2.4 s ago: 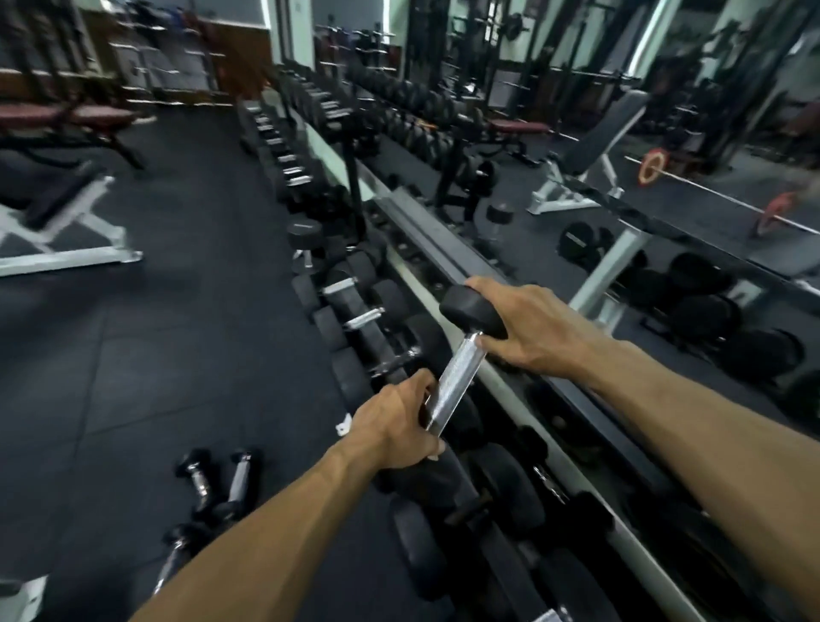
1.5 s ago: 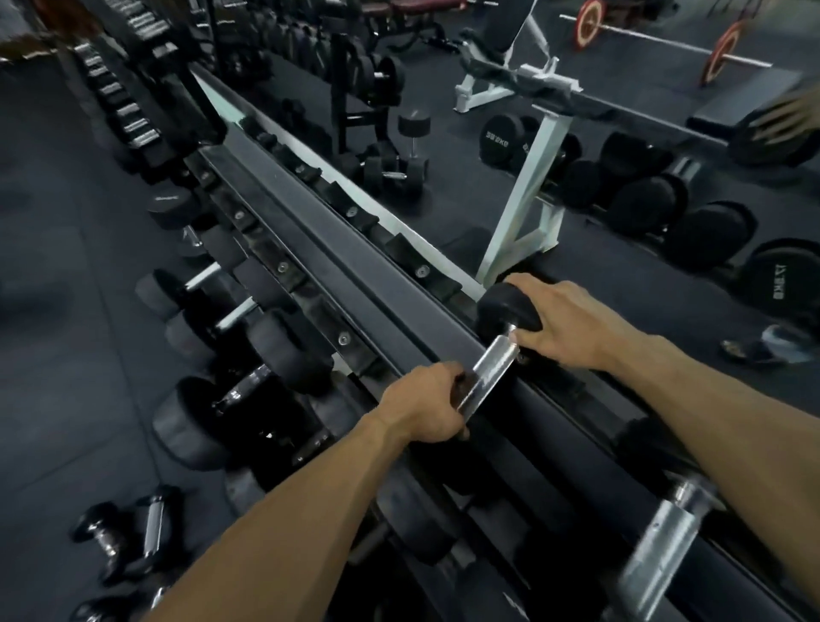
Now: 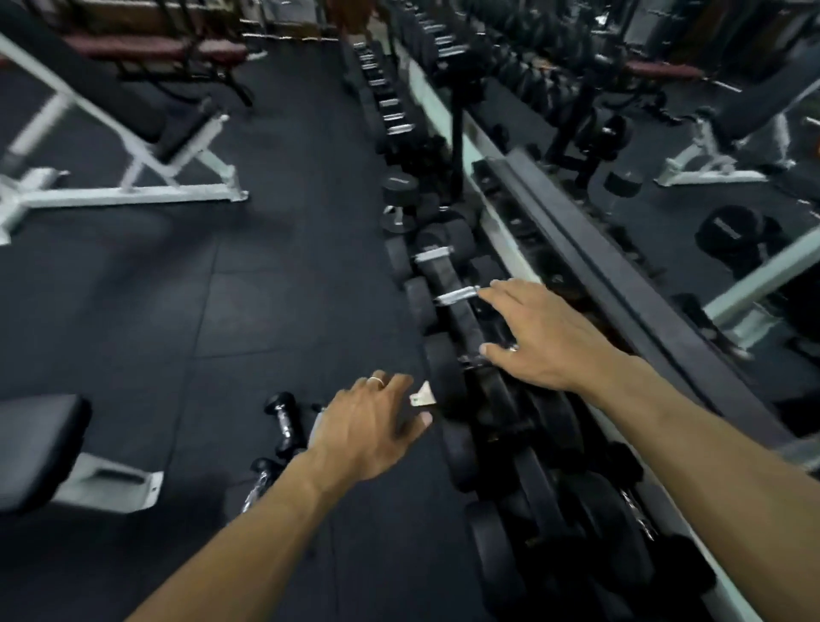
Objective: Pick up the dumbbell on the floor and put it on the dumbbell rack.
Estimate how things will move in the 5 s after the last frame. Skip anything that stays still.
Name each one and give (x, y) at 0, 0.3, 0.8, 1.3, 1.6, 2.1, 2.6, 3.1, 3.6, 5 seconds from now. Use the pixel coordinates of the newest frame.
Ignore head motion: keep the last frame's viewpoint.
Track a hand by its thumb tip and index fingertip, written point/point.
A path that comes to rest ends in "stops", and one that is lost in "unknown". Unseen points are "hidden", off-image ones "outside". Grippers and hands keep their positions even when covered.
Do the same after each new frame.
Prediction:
small black dumbbell with straight chrome handle: (308, 499) (308, 499) (308, 499) (308, 499) (308, 499) (305, 501) (305, 504) (276, 435) (289, 345) (685, 320)
left hand: (430, 409)/(410, 379) (287, 415)/(272, 395) (286, 440)/(273, 433) (294, 504)/(284, 497) (303, 521)/(293, 510) (302, 527)/(293, 516) (304, 530)/(298, 517) (275, 465)/(265, 456) (286, 379)/(271, 365) (665, 351)/(654, 337)
right hand: (477, 346)/(478, 283) (322, 333)/(323, 282) (293, 380)/(286, 357) (303, 464)/(301, 445) (307, 478)/(310, 459) (311, 487)/(308, 465) (309, 485)/(302, 467) (283, 411)/(276, 395) (300, 317)/(296, 287) (706, 307)/(699, 281)

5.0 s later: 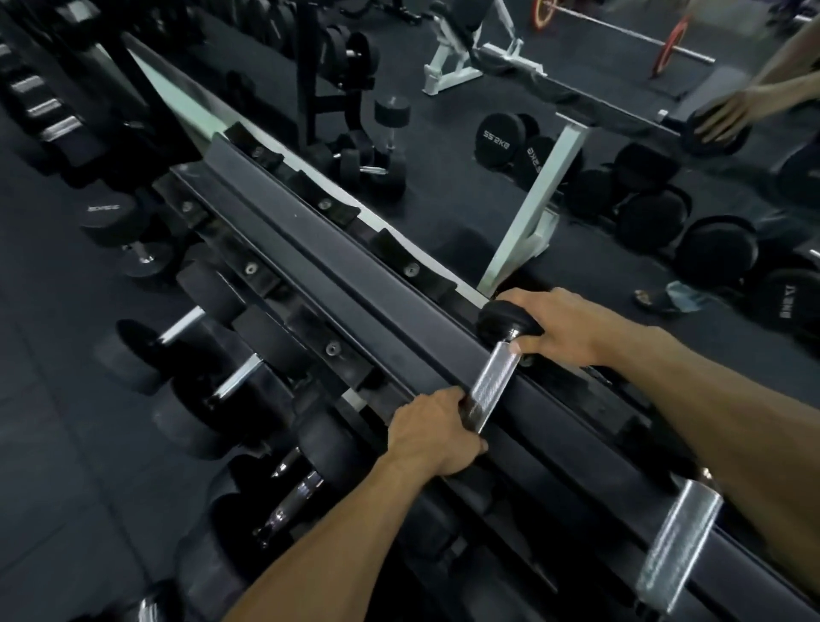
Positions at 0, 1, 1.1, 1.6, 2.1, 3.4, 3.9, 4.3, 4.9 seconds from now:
small black dumbbell with straight chrome handle: (492, 383) (482, 398) stops
left hand: (485, 440)/(467, 414) (372, 424)/(343, 398) (307, 442)/(279, 410) outside outside outside outside outside outside
right hand: (508, 348)/(486, 308) (378, 325)/(374, 266) (310, 344)/(306, 278) outside outside outside outside outside outside

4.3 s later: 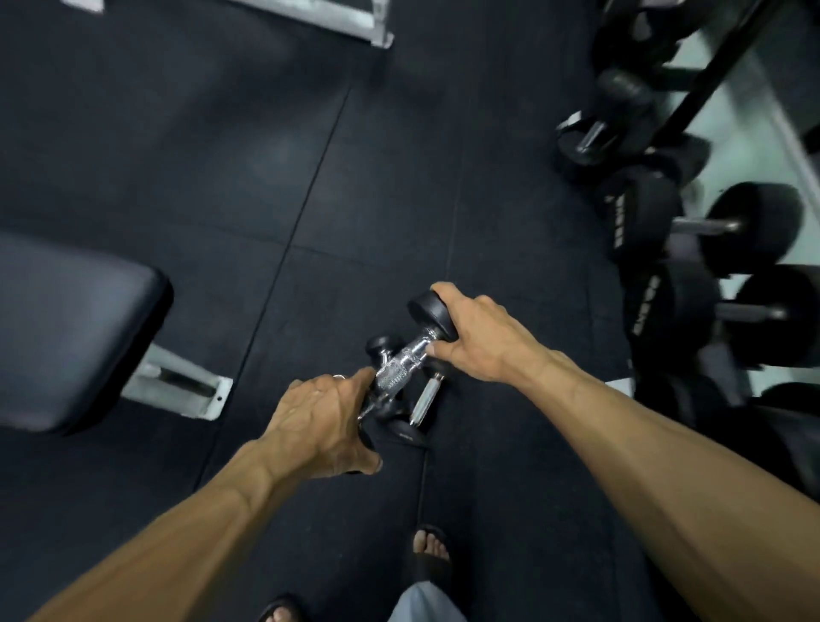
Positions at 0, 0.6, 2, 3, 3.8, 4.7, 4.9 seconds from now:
small black dumbbell with contoured knurled handle: (398, 372) outside outside outside stops
left hand: (380, 459)/(363, 402) outside outside outside (498, 365)/(472, 339) (446, 409)/(430, 384) (447, 424)/(430, 389)
right hand: (423, 345)/(430, 288) outside outside outside (509, 329)/(505, 292) (434, 380)/(427, 366) (445, 386)/(437, 370)

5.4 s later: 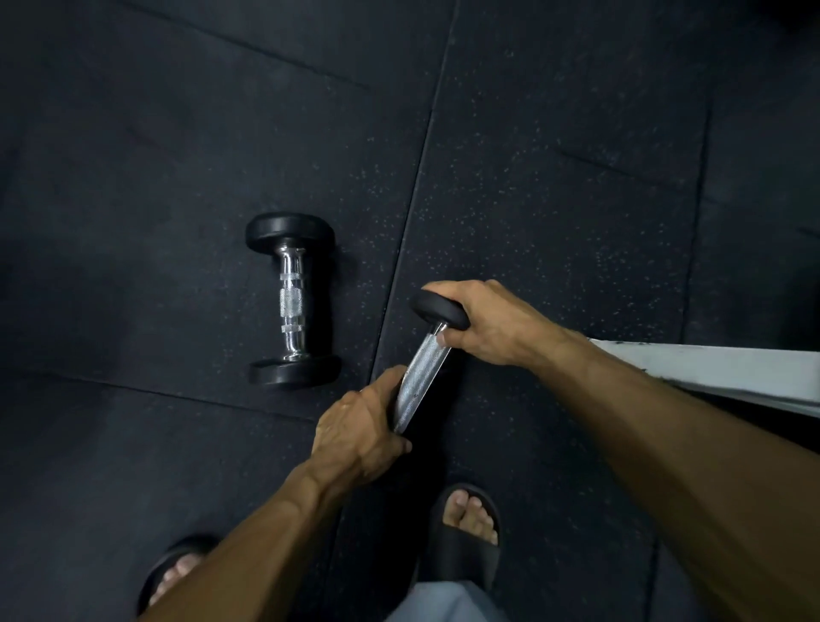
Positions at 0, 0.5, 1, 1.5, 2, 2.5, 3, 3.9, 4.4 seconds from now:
small black dumbbell with straight chrome handle: (419, 380) (520, 273) hidden hidden hidden hidden hidden hidden hidden
left hand: (411, 441)/(414, 365) (406, 462)/(491, 229) unknown
right hand: (440, 338)/(431, 319) (647, 111)/outside unknown

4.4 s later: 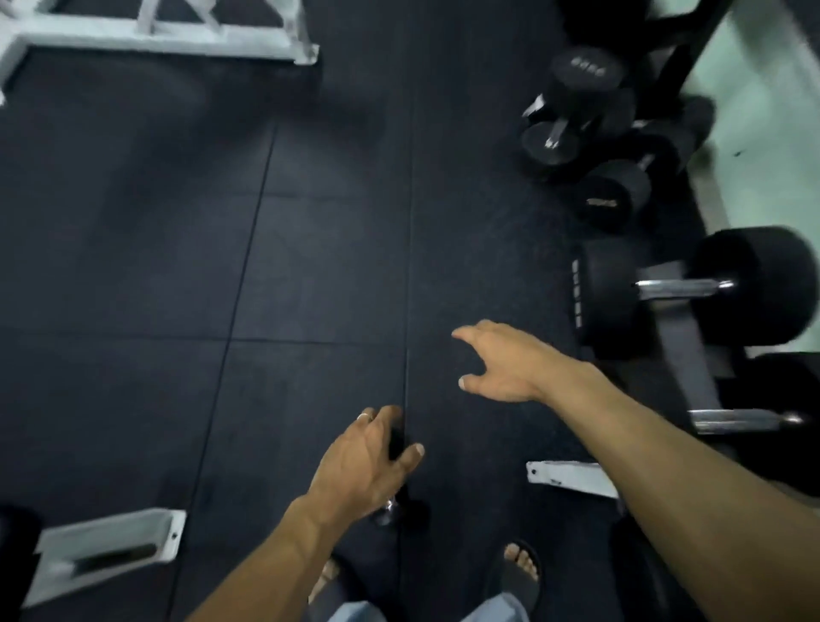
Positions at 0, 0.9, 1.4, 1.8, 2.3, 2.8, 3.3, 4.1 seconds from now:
small black dumbbell with contoured knurled handle: (387, 505) (385, 469) (397, 461) (410, 425) (618, 292) outside outside outside
left hand: (422, 438)/(400, 405) (402, 494)/(388, 481) (407, 492)/(398, 471) (413, 467)/(406, 443) (560, 372)/(552, 331) outside outside outside
right hand: (457, 378)/(452, 323) (385, 449)/(367, 431) (400, 439)/(386, 415) (427, 395)/(413, 358) (650, 260)/(644, 180) outside outside outside

